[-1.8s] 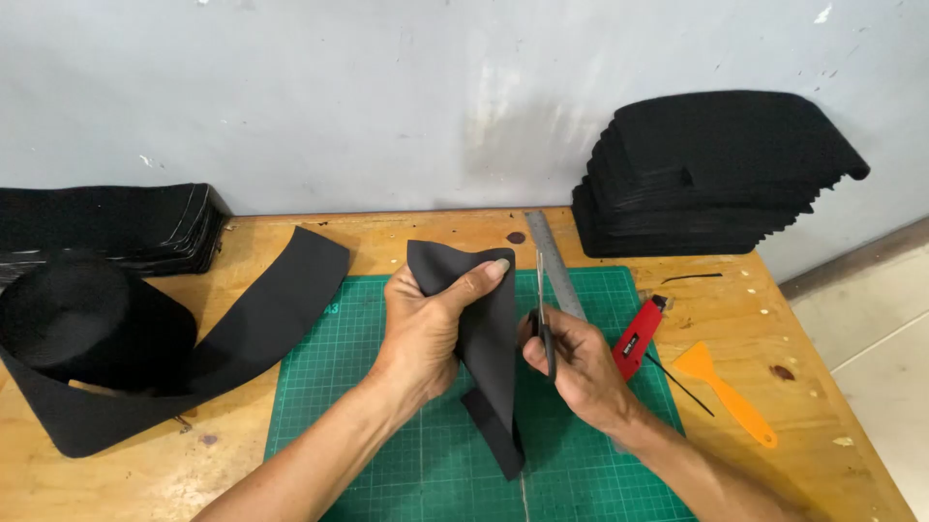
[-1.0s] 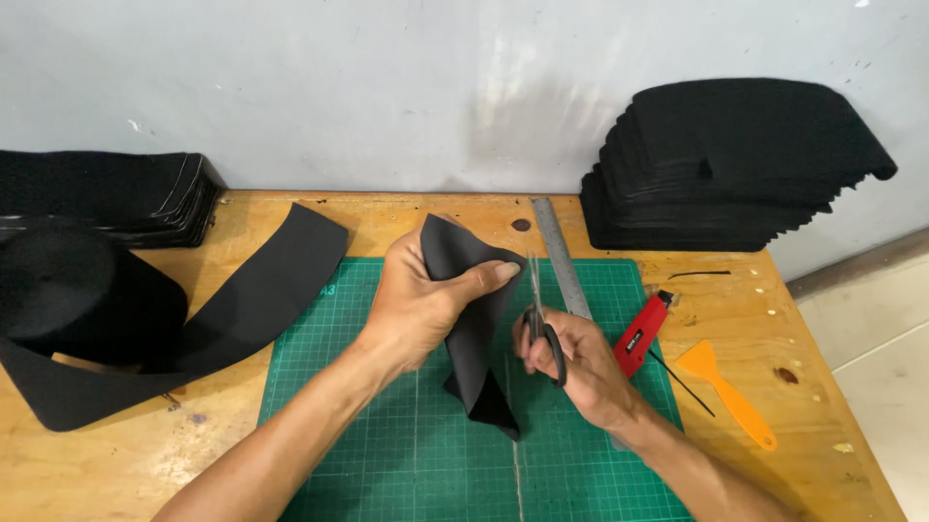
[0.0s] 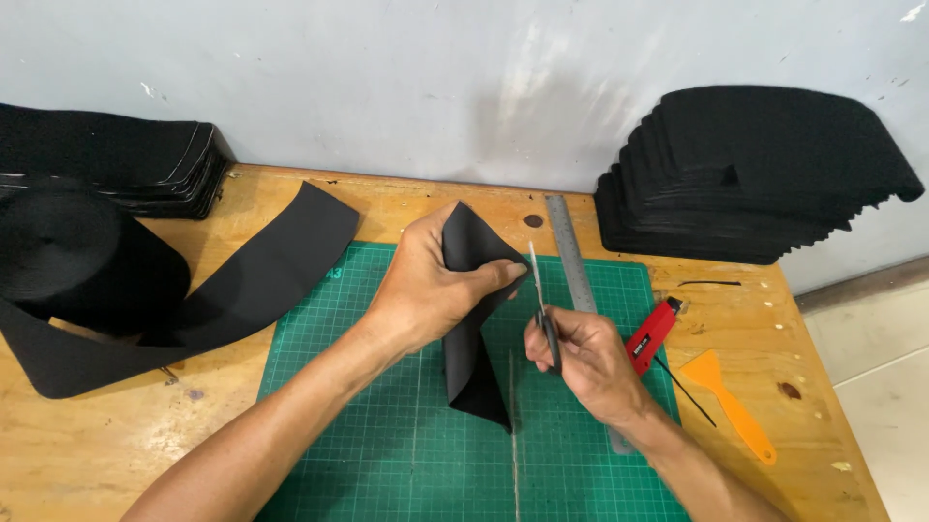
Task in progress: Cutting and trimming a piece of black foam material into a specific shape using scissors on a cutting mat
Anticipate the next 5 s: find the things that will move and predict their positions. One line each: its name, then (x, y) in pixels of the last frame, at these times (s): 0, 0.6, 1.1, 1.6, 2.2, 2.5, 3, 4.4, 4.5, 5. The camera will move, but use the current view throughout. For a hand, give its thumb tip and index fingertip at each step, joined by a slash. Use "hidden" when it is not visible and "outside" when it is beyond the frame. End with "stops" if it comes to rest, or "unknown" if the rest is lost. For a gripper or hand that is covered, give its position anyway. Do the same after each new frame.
short rectangular black foam piece: (469, 331) (531, 344) (536, 337) (505, 327) (490, 362) (487, 375) (461, 335) (488, 353) (487, 355) (495, 364)
black-handled scissors: (544, 313) (620, 270) (646, 258) (591, 276) (580, 280) (583, 281) (549, 318) stops
left hand: (526, 267)/(488, 264) (577, 288)/(557, 281) (562, 283)/(558, 274) (510, 264)/(505, 255) (556, 316)/(520, 266) (542, 301)/(540, 301) (516, 268)/(523, 265) (530, 271)/(526, 290) (532, 275)/(530, 287) (535, 279)/(532, 295)
right hand: (531, 336)/(534, 359) (579, 294)/(611, 267) (603, 276)/(631, 256) (562, 307)/(592, 279) (547, 307)/(581, 284) (549, 313)/(582, 286) (536, 342)/(537, 356) (536, 344)/(534, 365) (535, 342)/(530, 358) (535, 348)/(516, 349)

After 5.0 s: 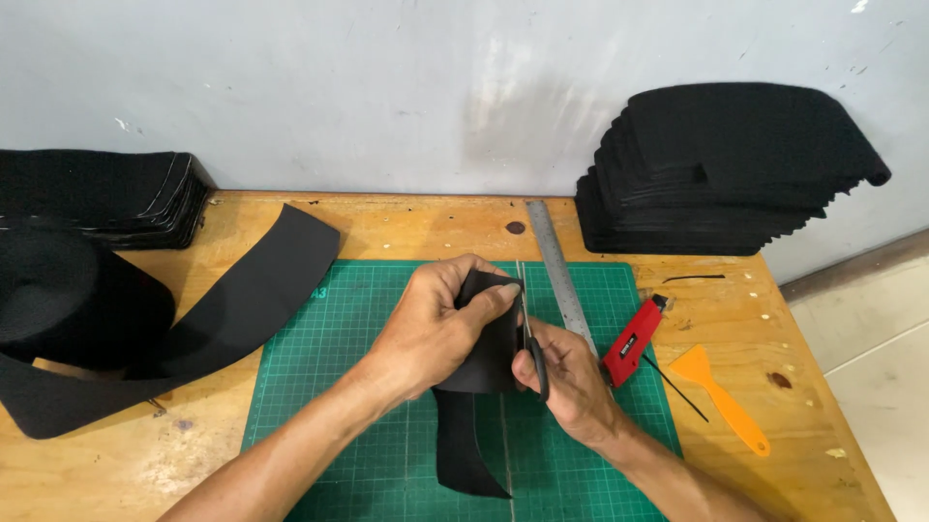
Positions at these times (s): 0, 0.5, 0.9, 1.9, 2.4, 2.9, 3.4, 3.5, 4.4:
short rectangular black foam piece: (476, 376) (482, 381) (483, 380) (458, 365) (441, 361) (425, 358) (429, 363) stops
black-handled scissors: (527, 331) (530, 334) (530, 332) (523, 335) (518, 339) stops
left hand: (511, 289)/(509, 305) (516, 289)/(519, 300) (517, 287)/(521, 305) (503, 290)/(506, 304) (497, 294)/(499, 307) (488, 298)/(484, 309) (492, 296)/(486, 311) stops
right hand: (517, 357)/(500, 358) (517, 357)/(498, 355) (517, 357)/(499, 357) (516, 362)/(497, 365) (502, 367)/(515, 383) (505, 370)/(515, 390) (507, 369)/(509, 385) stops

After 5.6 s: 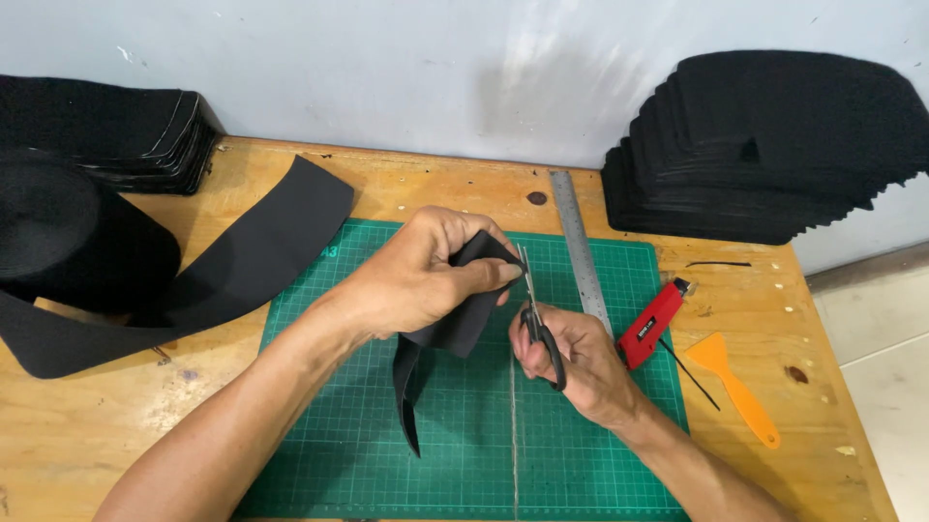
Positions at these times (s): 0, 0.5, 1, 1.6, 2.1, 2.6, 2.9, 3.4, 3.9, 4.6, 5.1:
short rectangular black foam piece: (443, 334) (426, 329) (415, 327) (411, 327) (442, 322) (506, 329) (506, 330) (511, 341) (509, 337) (501, 334) (500, 338)
black-handled scissors: (534, 318) (527, 320) (524, 319) (528, 321) (583, 275) (585, 281) (564, 292) (558, 311) stops
left hand: (518, 270)/(512, 281) (502, 271)/(501, 288) (484, 275)/(483, 293) (487, 276)/(481, 292) (510, 265)/(511, 263) (536, 251)/(536, 248) (535, 244)/(537, 245) (540, 252)/(545, 252) (534, 249)/(542, 252) (530, 248)/(538, 248) (535, 255)/(543, 252)
right hand: (527, 347)/(524, 364) (519, 353)/(527, 374) (508, 349)/(528, 375) (508, 350)/(543, 373) (569, 292)/(560, 321) (572, 297)/(550, 311) (535, 315)/(533, 326) (541, 327)/(527, 337) (527, 327)/(525, 335) (531, 323)/(533, 348) (526, 330)/(533, 353)

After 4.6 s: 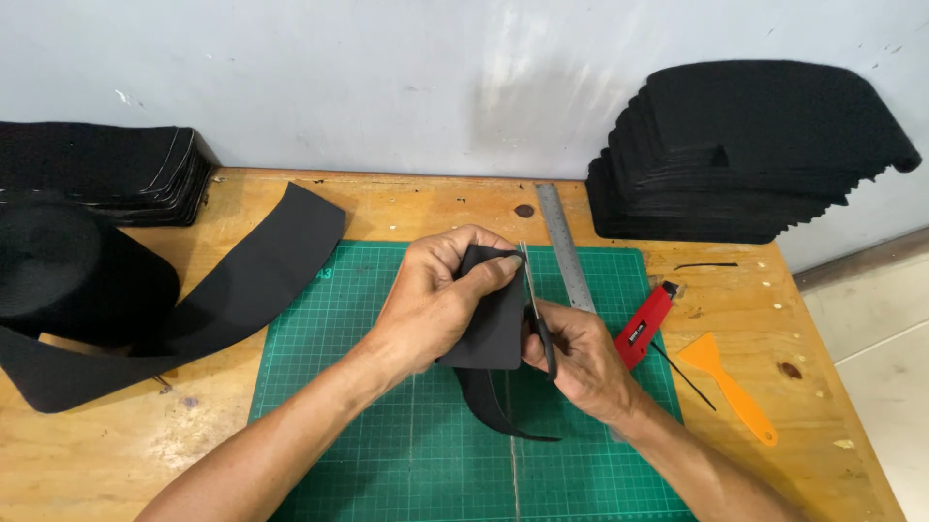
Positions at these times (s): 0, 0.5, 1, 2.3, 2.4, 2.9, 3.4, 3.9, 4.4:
short rectangular black foam piece: (489, 345) (488, 350) (486, 347) (463, 346) (468, 349) (473, 349) (463, 346) (468, 344) (472, 341)
right hand: (519, 334)/(523, 358) (515, 340)/(524, 362) (521, 344)/(530, 369) (545, 325)/(537, 350) (535, 339)/(535, 364) (522, 340)/(535, 364) stops

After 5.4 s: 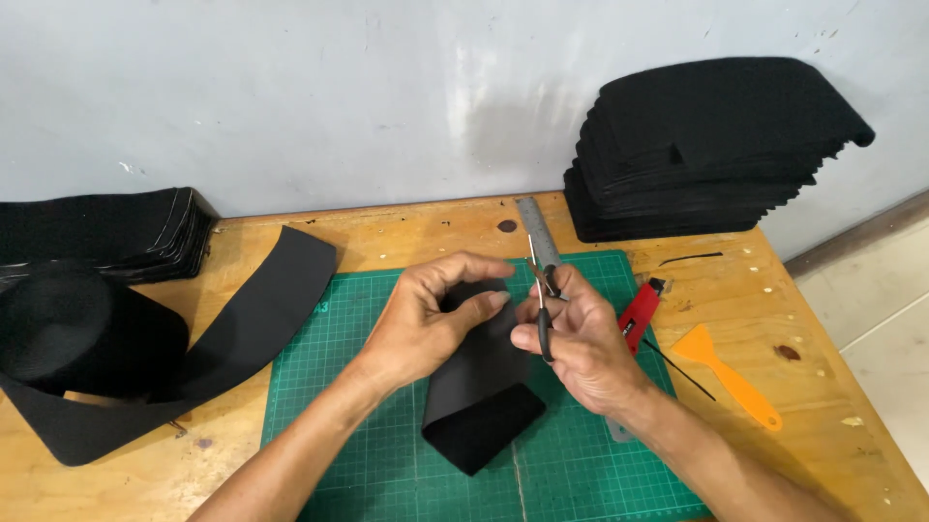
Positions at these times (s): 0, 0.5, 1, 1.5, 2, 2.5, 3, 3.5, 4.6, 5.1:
short rectangular black foam piece: (476, 371) (471, 366) (459, 383) (484, 366) (464, 352) (450, 345) stops
black-handled scissors: (543, 296) (550, 284) (561, 282) (565, 279) (559, 282) (520, 315) (518, 320) stops
left hand: (502, 297)/(514, 269) (511, 306)/(498, 279) (515, 335)/(506, 297) (524, 324)/(501, 287) (497, 293)/(500, 281) (484, 270)/(484, 275) (488, 275)/(482, 296) (480, 280)/(481, 291) stops
right hand: (512, 332)/(535, 289) (522, 319)/(547, 287) (520, 307)/(528, 288) (528, 300)/(545, 287) (523, 302)/(528, 305) (513, 343)/(509, 364) (508, 351)/(510, 363) (500, 340)/(508, 364) stops

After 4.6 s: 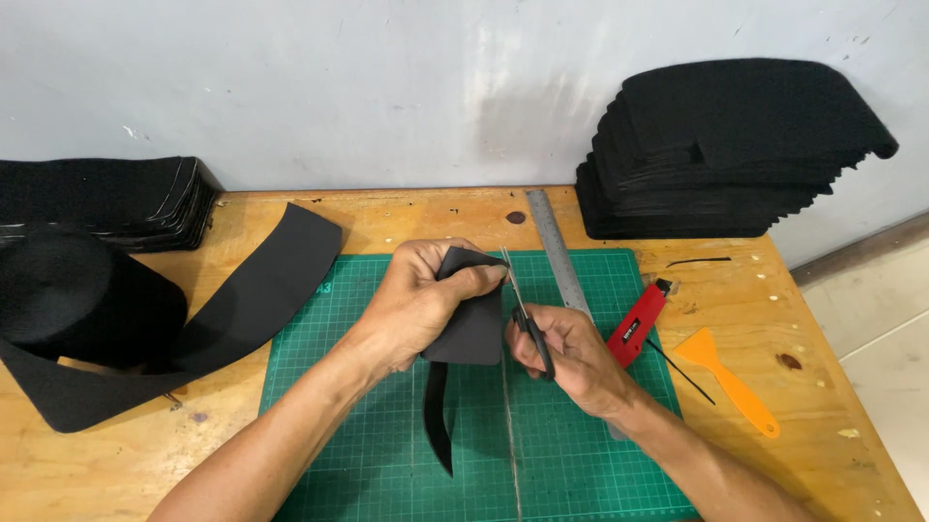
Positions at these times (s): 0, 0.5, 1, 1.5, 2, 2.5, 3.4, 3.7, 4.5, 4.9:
short rectangular black foam piece: (463, 339) (461, 342) (459, 339) (456, 337) (455, 336) (452, 337) (475, 371) (488, 351) (501, 316) (457, 284)
black-handled scissors: (525, 316) (525, 316) (523, 315) (524, 316) (522, 316) (522, 317) (578, 263) (572, 274) (618, 223) (559, 276)
left hand: (497, 271)/(500, 280) (495, 275)/(498, 283) (491, 275)/(495, 280) (487, 279)/(496, 281) (481, 279)/(489, 280) (483, 279)/(492, 280) (521, 325)/(517, 329) (527, 294)/(518, 295) (462, 312)/(457, 303) (398, 204)/(378, 181)
right hand: (510, 335)/(512, 354) (509, 340)/(512, 355) (504, 337)/(510, 356) (511, 336)/(520, 363) (509, 337)/(523, 362) (507, 337)/(525, 364) (546, 293)/(568, 269) (533, 314)/(555, 272) (587, 257)/(621, 238) (547, 325)/(562, 295)

